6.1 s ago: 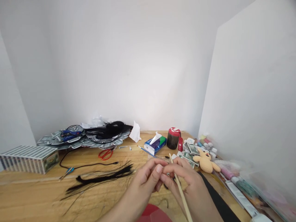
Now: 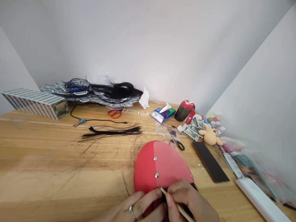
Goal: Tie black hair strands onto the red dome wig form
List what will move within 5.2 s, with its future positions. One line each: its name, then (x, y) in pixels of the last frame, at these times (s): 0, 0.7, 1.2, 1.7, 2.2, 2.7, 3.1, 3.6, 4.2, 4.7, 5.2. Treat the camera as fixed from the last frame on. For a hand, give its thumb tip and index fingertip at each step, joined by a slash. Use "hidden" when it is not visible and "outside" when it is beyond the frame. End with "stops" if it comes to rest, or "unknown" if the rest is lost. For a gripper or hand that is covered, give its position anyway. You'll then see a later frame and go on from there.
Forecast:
wooden-handled ventilating hook: hidden (237, 194) (226, 178) (214, 168) (209, 166) (208, 164) (213, 167) (220, 173) (222, 181) (221, 172) (221, 172)
thin black hair strand: hidden hidden (160, 196) (157, 188) hidden hidden hidden hidden hidden (148, 198) (149, 196)

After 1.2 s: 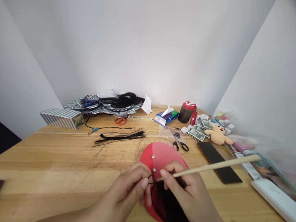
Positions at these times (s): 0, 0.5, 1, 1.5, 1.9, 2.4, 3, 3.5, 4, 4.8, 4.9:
wooden-handled ventilating hook: (209, 167) (201, 160) (197, 158) (196, 157) (199, 159) (205, 163) (207, 170) (204, 162) (204, 162) (191, 154) (189, 154)
thin black hair strand: (152, 183) (154, 181) hidden hidden hidden hidden hidden (144, 186) (145, 185) (146, 182) (146, 182)
left hand: (151, 180)/(148, 198) (155, 179)/(149, 192) (152, 181)/(153, 194) (147, 198)/(147, 203) (148, 205)/(148, 206) (148, 198)/(149, 204) (148, 191)/(156, 195) (135, 190)/(141, 195) (139, 206)/(144, 208) (137, 187)/(141, 194) (137, 187)/(141, 194)
right hand: (163, 169)/(166, 187) (164, 166)/(169, 187) (162, 165)/(167, 187) (162, 164)/(168, 185) (163, 164)/(165, 182) (164, 168)/(163, 182) (164, 169)/(163, 184) (162, 168)/(165, 187) (160, 168)/(161, 185) (157, 165)/(163, 183) (156, 164)/(164, 182)

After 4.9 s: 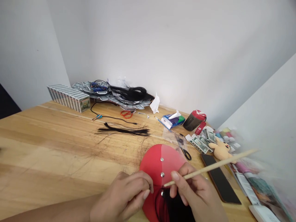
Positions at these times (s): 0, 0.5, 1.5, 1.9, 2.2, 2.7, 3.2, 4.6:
wooden-handled ventilating hook: (211, 167) (209, 164) (212, 169) (207, 164) (207, 164) (208, 164) (211, 166) (254, 176)
thin black hair strand: (157, 186) (157, 187) (157, 189) (158, 187) (158, 189) (158, 189) (159, 190) outside
left hand: (148, 189)/(149, 197) (148, 191)/(149, 201) (151, 196)/(152, 204) (148, 187)/(150, 198) (149, 192)/(150, 203) (149, 192)/(150, 204) (150, 194)/(150, 208) outside
right hand: (171, 169)/(174, 190) (170, 167)/(175, 192) (172, 172)/(169, 190) (169, 167)/(173, 190) (169, 165)/(174, 191) (171, 165)/(176, 192) (174, 165)/(178, 193) (199, 171)/(184, 185)

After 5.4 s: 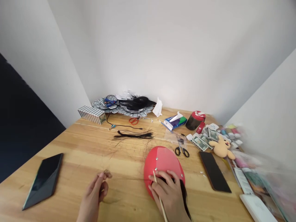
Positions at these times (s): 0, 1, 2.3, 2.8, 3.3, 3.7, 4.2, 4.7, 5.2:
wooden-handled ventilating hook: (160, 199) (188, 180) (185, 165) (190, 166) (178, 176) (173, 174) (165, 181) stops
thin black hair strand: (111, 176) hidden (166, 143) (165, 146) hidden hidden hidden hidden hidden
left hand: (105, 173)/(109, 179) (157, 136)/(158, 139) (157, 138)/(161, 144) (151, 149)/(157, 150) (150, 184)/(152, 186) (162, 209)/(162, 204) (150, 180)/(154, 184) (149, 178)/(154, 182) (148, 178)/(154, 180)
right hand: (153, 184)/(150, 186) (176, 167)/(174, 166) (173, 143)/(175, 147) (179, 144)/(179, 146) (164, 165)/(159, 159) (161, 165)/(157, 160) (160, 170)/(156, 171) stops

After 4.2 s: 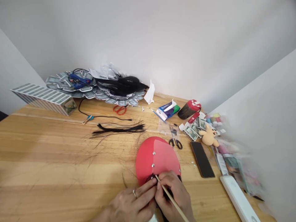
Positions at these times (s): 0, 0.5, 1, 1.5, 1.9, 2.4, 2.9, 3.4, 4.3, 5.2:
wooden-handled ventilating hook: (173, 200) (172, 199) (171, 198) (170, 197) (174, 198) (193, 197) (194, 172) (190, 167) (183, 158) (188, 162)
left hand: (152, 201)/(155, 199) (150, 199)/(154, 195) (148, 197)/(153, 192) (148, 195)/(154, 192) (148, 194)/(154, 191) (148, 193)/(153, 190) (150, 192)/(154, 190) (148, 175)/(143, 187) (146, 177)/(149, 182) (145, 195)/(147, 207)
right hand: (163, 182)/(159, 188) (162, 181)/(158, 187) (161, 180)/(157, 187) (161, 179)/(157, 188) (162, 178)/(158, 186) (163, 175)/(161, 182) (161, 169)/(161, 179) (161, 166)/(163, 178) (162, 164)/(164, 174) (165, 166)/(165, 173)

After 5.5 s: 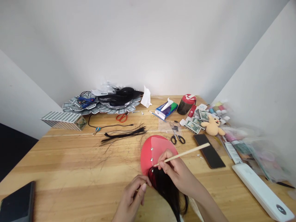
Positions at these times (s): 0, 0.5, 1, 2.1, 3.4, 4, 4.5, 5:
wooden-handled ventilating hook: (182, 155) (184, 161) (185, 162) (186, 168) (181, 159) (177, 153) (174, 150) (174, 150)
thin black hair strand: hidden hidden hidden hidden (138, 168) (140, 169) (140, 171) (143, 176)
left hand: (144, 183)/(148, 196) (145, 183)/(149, 194) (143, 181)/(147, 192) (145, 181)/(147, 193) (124, 166)/(126, 178) (128, 166)/(129, 177) (131, 168)/(132, 178) (133, 176)/(135, 187)
right hand: (160, 161)/(161, 169) (160, 161)/(159, 169) (160, 161)/(157, 169) (159, 163)/(159, 172) (156, 161)/(156, 169) (155, 158)/(159, 169) (155, 155)/(161, 166) (156, 155)/(162, 166)

